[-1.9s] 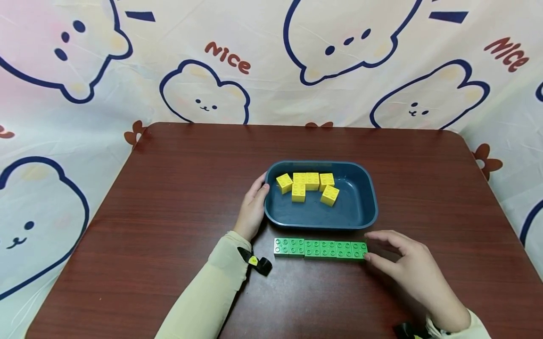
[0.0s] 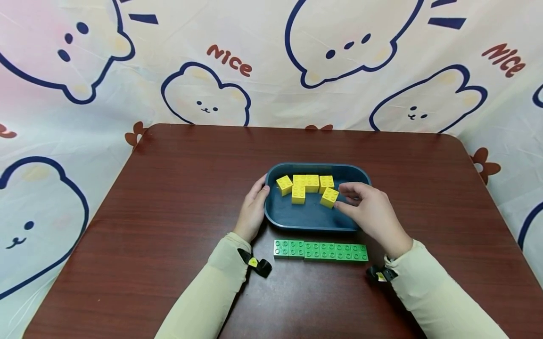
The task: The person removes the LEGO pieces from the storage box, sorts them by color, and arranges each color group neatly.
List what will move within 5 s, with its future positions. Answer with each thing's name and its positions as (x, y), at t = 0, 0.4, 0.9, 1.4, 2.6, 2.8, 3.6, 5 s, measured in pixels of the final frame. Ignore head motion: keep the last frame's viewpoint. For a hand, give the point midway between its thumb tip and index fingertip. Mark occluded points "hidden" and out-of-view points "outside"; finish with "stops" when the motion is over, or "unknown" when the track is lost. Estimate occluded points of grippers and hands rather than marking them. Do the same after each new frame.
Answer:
yellow square LEGO brick: (329, 197) (329, 197) (329, 196) (329, 197) (331, 207) (328, 213) (301, 250) (281, 268)
right hand: (332, 196) (329, 195) (329, 196) (327, 197) (331, 209) (328, 215) (301, 251) (279, 271)

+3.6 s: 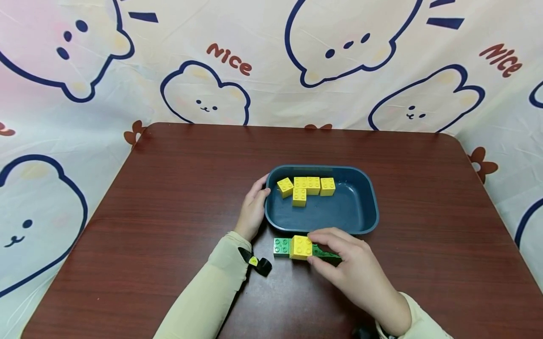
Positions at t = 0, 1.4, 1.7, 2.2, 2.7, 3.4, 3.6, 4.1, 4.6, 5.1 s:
yellow square LEGO brick: (301, 248) (281, 267) stops
right hand: (301, 250) (279, 269) (278, 270) (278, 272) (279, 272) (314, 228) (325, 214) (328, 201) (326, 196) (326, 192)

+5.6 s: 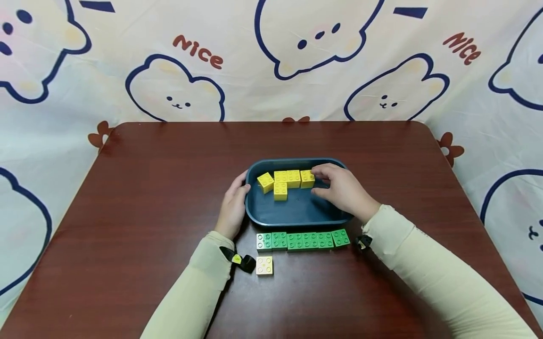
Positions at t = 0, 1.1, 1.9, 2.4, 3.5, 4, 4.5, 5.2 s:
yellow square LEGO brick: (307, 178) (307, 181) (313, 181) (305, 197) (284, 255) (282, 260) (281, 262) (280, 264)
right hand: (305, 181) (305, 179) (312, 181) (306, 200) (283, 257) (281, 262) stops

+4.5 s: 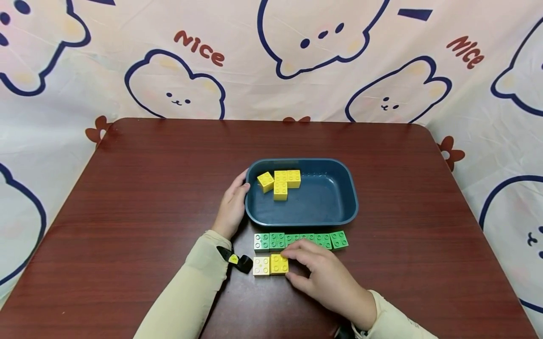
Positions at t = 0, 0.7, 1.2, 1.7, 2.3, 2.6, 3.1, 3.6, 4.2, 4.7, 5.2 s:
right hand: (277, 266) (276, 266) (275, 268) (278, 268) (290, 243) (291, 227) (291, 202) (292, 189) (292, 184) stops

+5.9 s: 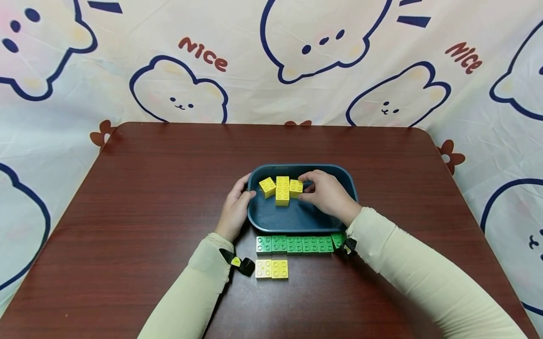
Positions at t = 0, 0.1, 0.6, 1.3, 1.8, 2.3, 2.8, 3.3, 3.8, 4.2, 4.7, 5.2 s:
yellow square LEGO brick: (296, 188) (296, 188) (296, 190) (303, 189) (303, 191) (306, 204) (301, 233) (299, 252) (300, 261) (299, 266) stops
right hand: (292, 188) (292, 188) (293, 189) (301, 187) (302, 190) (305, 206) (301, 235) (299, 254) (298, 264) (296, 268) stops

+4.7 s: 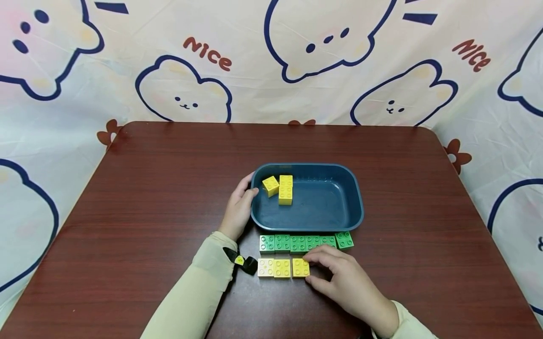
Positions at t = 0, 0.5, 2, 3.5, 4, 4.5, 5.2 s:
right hand: (298, 270) (297, 271) (307, 226) (289, 185) (284, 183) stops

